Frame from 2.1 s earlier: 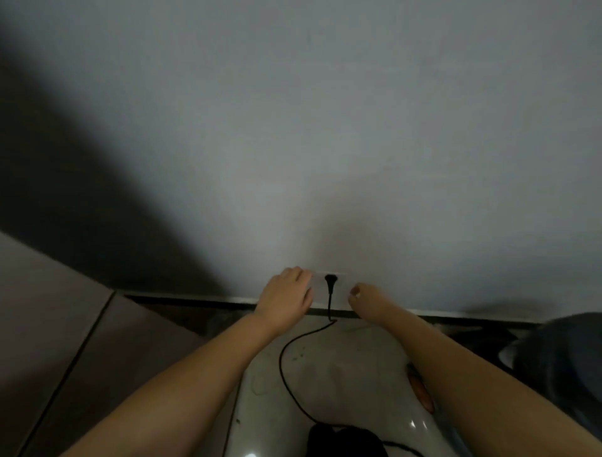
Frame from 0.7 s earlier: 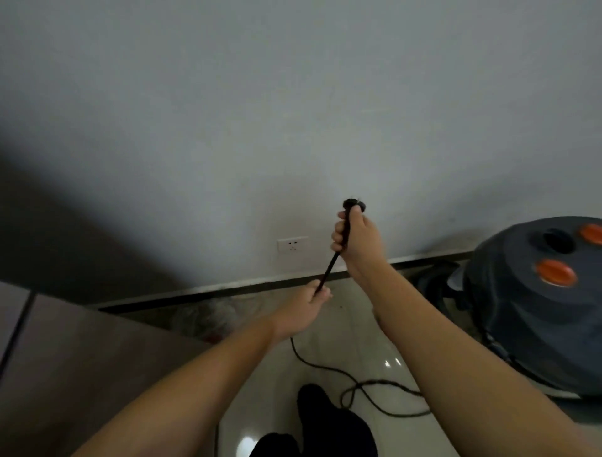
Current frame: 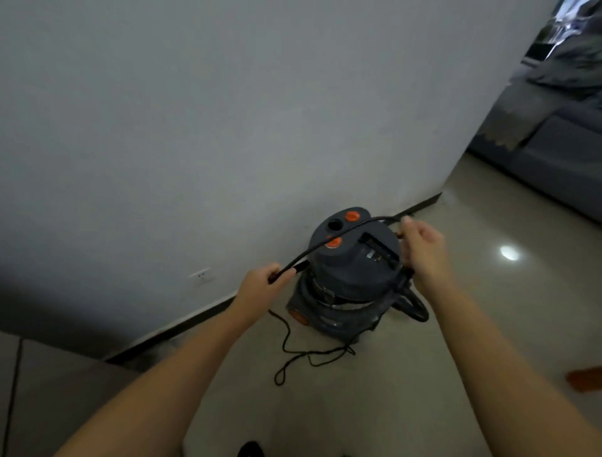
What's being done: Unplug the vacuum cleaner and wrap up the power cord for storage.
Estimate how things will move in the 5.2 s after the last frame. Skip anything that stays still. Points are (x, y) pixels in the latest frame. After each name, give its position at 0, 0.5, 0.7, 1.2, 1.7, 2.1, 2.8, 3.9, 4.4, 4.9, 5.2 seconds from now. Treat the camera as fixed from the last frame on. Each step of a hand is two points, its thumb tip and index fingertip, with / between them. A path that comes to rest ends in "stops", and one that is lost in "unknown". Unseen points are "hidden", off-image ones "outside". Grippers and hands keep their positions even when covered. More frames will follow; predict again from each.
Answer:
black power cord with plug: (325, 242) (483, 352) (507, 324) (505, 284) (476, 317) (538, 275) (572, 345) (575, 363) outside (497, 191) (478, 148)
left hand: (292, 271)/(277, 287) (439, 334)/(426, 343) (464, 301)/(433, 305) (337, 337)/(334, 353) (418, 288)/(396, 301) (388, 324)/(385, 341) (432, 294)/(422, 304) (510, 336)/(498, 327) (522, 272)/(502, 258) (463, 172)/(462, 174) (440, 130)/(438, 142)
right hand: (403, 217)/(397, 234) (460, 278)/(458, 291) (461, 283)/(461, 309) (591, 239)/(601, 244) (446, 279)/(464, 305) (581, 205)/(600, 222) (511, 286)/(532, 312) (492, 286)/(488, 296) (511, 297)/(540, 306) (451, 195)/(444, 180) (443, 159)/(435, 154)

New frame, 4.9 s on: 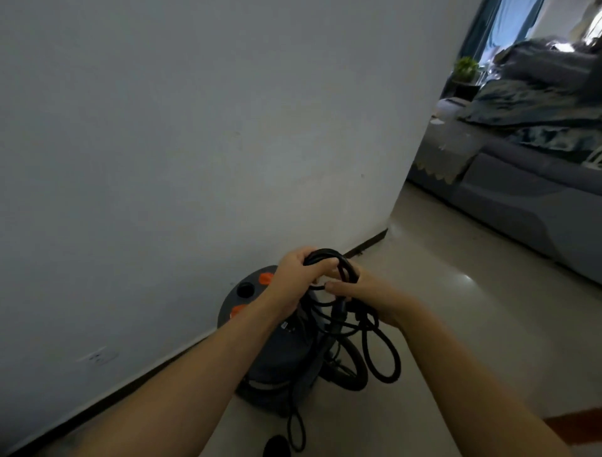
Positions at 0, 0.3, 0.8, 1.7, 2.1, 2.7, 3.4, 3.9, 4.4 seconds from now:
black power cord with plug: (343, 306) (342, 248) (348, 229) (300, 303) (295, 307) (287, 311) (284, 329) (346, 304) (403, 277)
gray vacuum cleaner with orange knobs: (277, 344) (277, 344) (277, 344) (277, 344) (277, 344) (277, 344) (270, 326) (315, 314) (368, 283)
left hand: (334, 260)/(332, 262) (324, 199)/(317, 215) (306, 224)/(321, 229) (284, 328)/(279, 326) (281, 325)/(278, 316) (270, 334)/(257, 337) (279, 338)/(245, 364) (347, 318)/(335, 356) (402, 289)/(387, 317)
right hand: (322, 287)/(318, 266) (326, 235)/(321, 225) (333, 232)/(327, 235) (298, 305)/(289, 300) (296, 310)/(292, 301) (290, 295)/(285, 289) (282, 308)/(291, 313) (338, 287)/(345, 290) (399, 260)/(403, 265)

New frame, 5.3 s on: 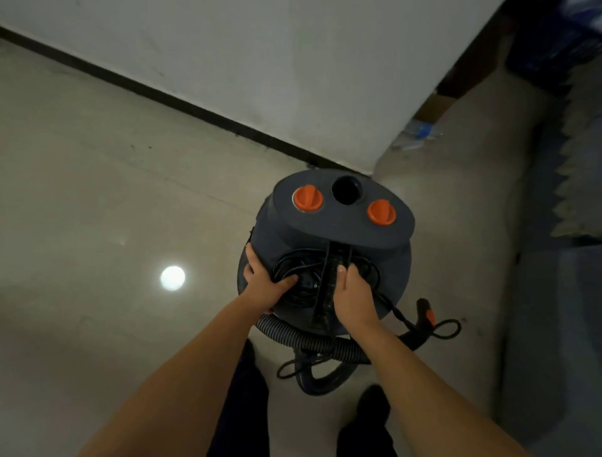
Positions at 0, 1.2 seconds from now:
black power cord with plug: (315, 277) (522, 200)
gray vacuum cleaner with orange knobs: (329, 254) (551, 174)
left hand: (297, 275)/(247, 241) (504, 198)/(447, 177)
right hand: (340, 264)/(336, 278) (564, 176)/(541, 192)

